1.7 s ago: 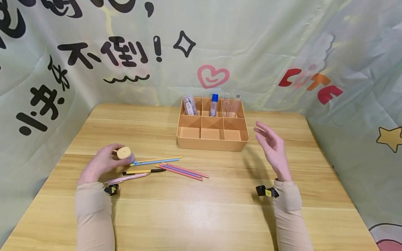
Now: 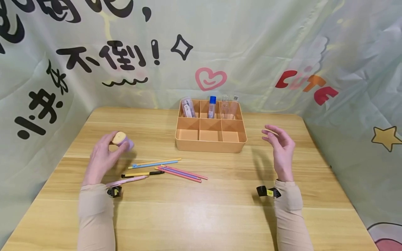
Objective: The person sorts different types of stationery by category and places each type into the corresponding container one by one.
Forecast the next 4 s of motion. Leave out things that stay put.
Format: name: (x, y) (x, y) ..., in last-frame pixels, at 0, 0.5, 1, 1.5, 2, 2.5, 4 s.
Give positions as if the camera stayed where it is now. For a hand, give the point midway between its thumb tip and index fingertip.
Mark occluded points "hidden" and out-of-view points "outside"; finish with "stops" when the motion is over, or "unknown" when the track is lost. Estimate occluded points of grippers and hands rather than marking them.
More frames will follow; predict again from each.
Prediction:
purple pencil sharpener with yellow top: (122, 140) (124, 136) (136, 128) (153, 122) (168, 118) (182, 121) (188, 132)
left hand: (125, 138) (125, 132) (139, 126) (157, 121) (173, 117) (186, 120) (194, 132)

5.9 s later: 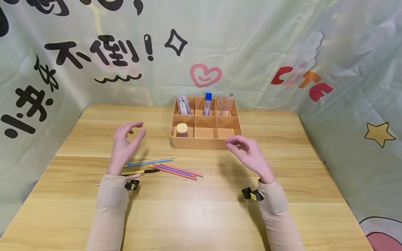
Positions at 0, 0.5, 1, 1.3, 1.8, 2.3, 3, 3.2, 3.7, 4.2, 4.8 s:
red pencil with yellow end: (181, 169) (181, 169) (181, 169) (181, 169) (186, 170) (205, 169) (204, 168) (207, 163) (207, 148) (221, 135) (236, 130)
right hand: (230, 145) (197, 174) (197, 177) (198, 177) (206, 176) (226, 173) (212, 170) (212, 166) (217, 155) (226, 143) (236, 136)

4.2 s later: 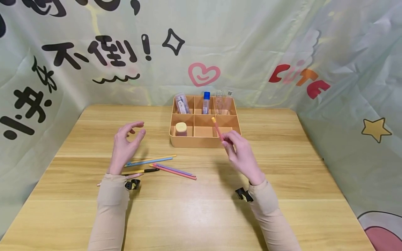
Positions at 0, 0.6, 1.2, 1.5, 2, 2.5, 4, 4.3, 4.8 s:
red pencil with yellow end: (219, 134) (235, 129) (244, 115) (249, 108) (235, 117) (231, 120) stops
right hand: (225, 141) (234, 134) (244, 118) (250, 109) (239, 115) (235, 117) (239, 133) (223, 142) (199, 164)

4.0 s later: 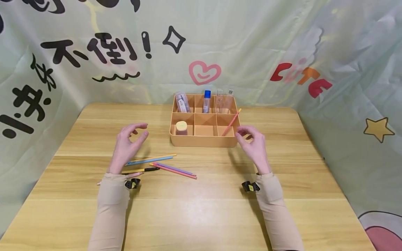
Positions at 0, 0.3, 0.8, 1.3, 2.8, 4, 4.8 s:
purple pencil with pink end: (175, 169) (175, 169) (175, 169) (175, 169) (177, 167) (209, 137) (229, 128)
right hand: (240, 132) (223, 141) (200, 164) (192, 176) (195, 177) (207, 159) (221, 137)

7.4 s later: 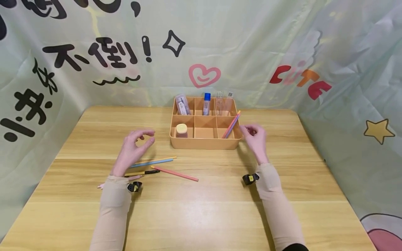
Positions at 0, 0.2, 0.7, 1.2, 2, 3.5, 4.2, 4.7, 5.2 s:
red pencil with yellow end: (175, 174) (175, 174) (175, 174) (175, 174) (175, 174) (176, 168) (177, 158) (173, 142) (163, 128)
left hand: (157, 138) (163, 148) (169, 166) (171, 171) (169, 173) (170, 168) (171, 161) (167, 146) (156, 131)
right hand: (245, 127) (249, 131) (252, 132) (251, 133) stops

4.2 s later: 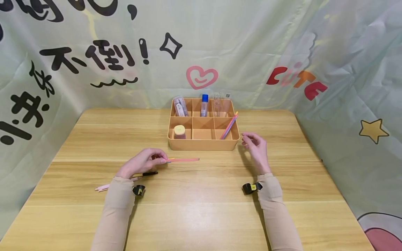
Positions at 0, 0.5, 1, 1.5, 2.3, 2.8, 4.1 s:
red pencil with yellow end: (175, 160) (171, 143) (160, 129) (154, 124) (174, 113) (188, 112) (226, 121)
left hand: (169, 162) (165, 147) (154, 133) (146, 128) (164, 108) (186, 103) (233, 115)

